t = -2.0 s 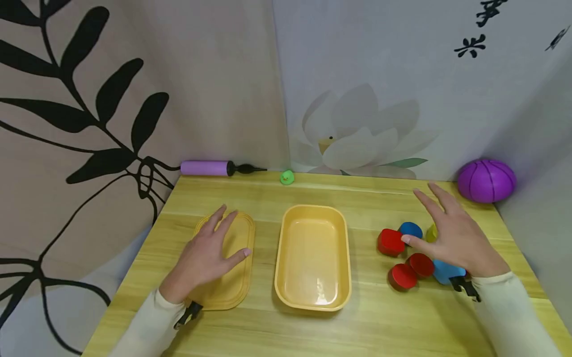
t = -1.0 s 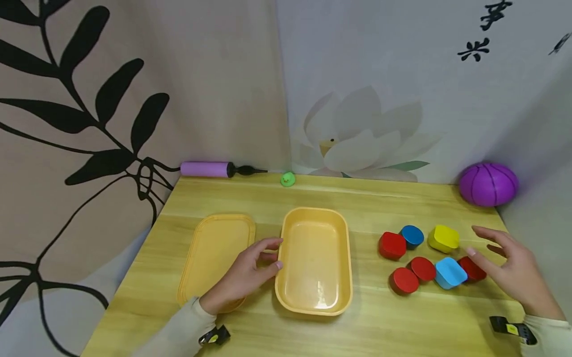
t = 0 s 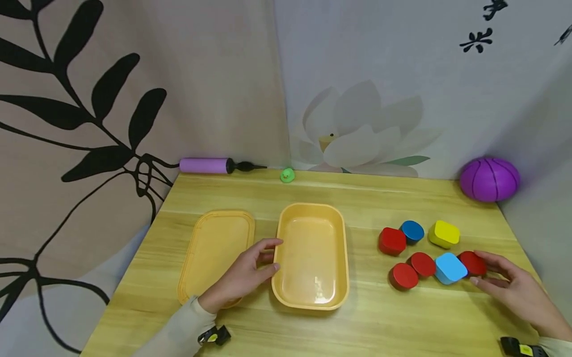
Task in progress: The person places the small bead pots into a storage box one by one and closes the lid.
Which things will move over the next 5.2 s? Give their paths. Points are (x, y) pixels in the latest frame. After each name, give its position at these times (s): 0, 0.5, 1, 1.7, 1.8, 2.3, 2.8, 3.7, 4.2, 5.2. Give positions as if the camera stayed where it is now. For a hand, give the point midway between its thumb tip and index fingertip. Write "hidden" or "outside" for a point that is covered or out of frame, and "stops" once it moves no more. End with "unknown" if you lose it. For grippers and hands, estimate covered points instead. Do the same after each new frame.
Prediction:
round red bead pot: (471, 265) (476, 263) (473, 252) (402, 239) (392, 239) (342, 245) (308, 270) (291, 288) stops
right hand: (465, 265) (471, 261) (468, 249) (396, 239) (385, 240) (335, 246) (301, 271) (284, 287) (290, 275) (371, 239)

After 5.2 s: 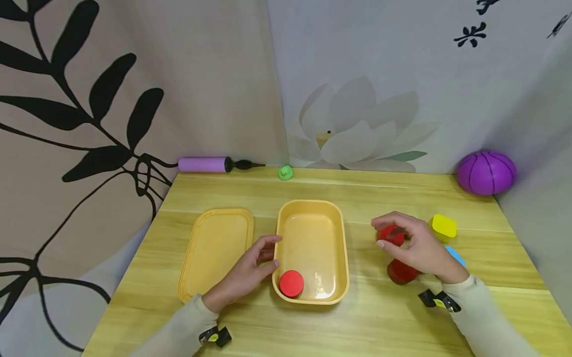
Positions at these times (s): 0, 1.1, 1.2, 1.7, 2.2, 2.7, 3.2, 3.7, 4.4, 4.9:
square yellow bead pot: (442, 227) (442, 227) (440, 227) (439, 227) (444, 221) (412, 221) (362, 233) (329, 253) (315, 277) (314, 280)
right hand: (369, 234) (434, 221) (434, 223) (436, 225) (441, 220) (409, 221) (357, 233) (322, 253) (306, 279) (306, 282)

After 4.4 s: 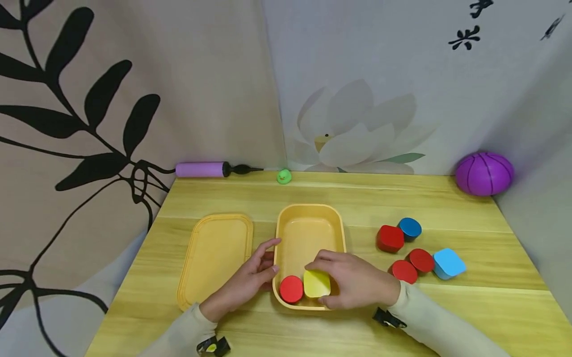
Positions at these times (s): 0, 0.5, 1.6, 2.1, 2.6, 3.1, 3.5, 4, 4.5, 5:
square light blue bead pot: (449, 264) (449, 264) (449, 264) (449, 264) (449, 264) (449, 264) (448, 263) (448, 261) (453, 258) (439, 248)
right hand: (307, 285) (307, 288) (329, 253) (371, 229) (410, 224) (432, 242) (435, 252) (434, 257) (441, 254) (425, 245)

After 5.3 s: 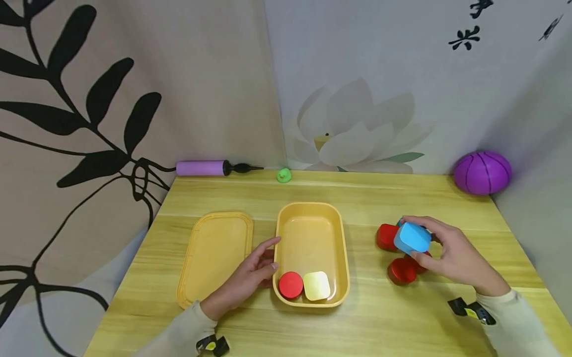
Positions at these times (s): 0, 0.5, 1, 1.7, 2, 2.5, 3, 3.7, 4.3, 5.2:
square light blue bead pot: (412, 238) (363, 237) (323, 243) (295, 253) (292, 257) stops
right hand: (400, 236) (353, 237) (313, 243) (286, 253) (282, 258) (282, 259) (285, 259) (318, 250) (368, 229) (404, 219)

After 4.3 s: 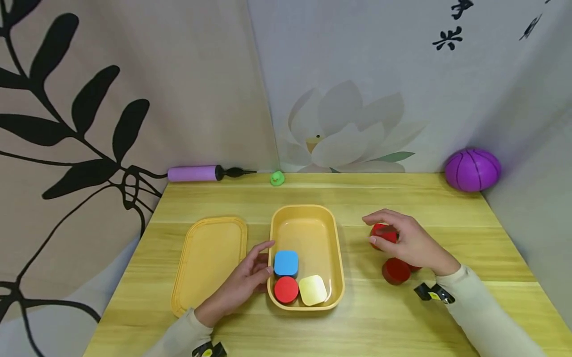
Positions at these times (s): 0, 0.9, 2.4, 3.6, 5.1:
round dark blue bead pot: (401, 227) (401, 227) (388, 221) (325, 241) (309, 264)
right hand: (361, 230) (396, 218) (380, 218) (315, 241) (304, 257)

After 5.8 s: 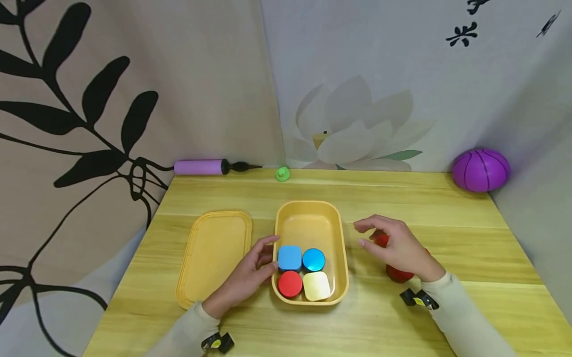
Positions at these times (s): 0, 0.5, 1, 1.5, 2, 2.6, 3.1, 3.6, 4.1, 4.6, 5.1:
round red bead pot: (418, 256) (418, 256) (418, 257) (420, 258) (419, 248) (386, 233) (343, 221) (309, 227) (297, 232) (291, 235) (291, 236)
right hand: (350, 235) (392, 240) (401, 253) (407, 257) (409, 245) (372, 231) (331, 221) (298, 227) (287, 232) (286, 234) (293, 230)

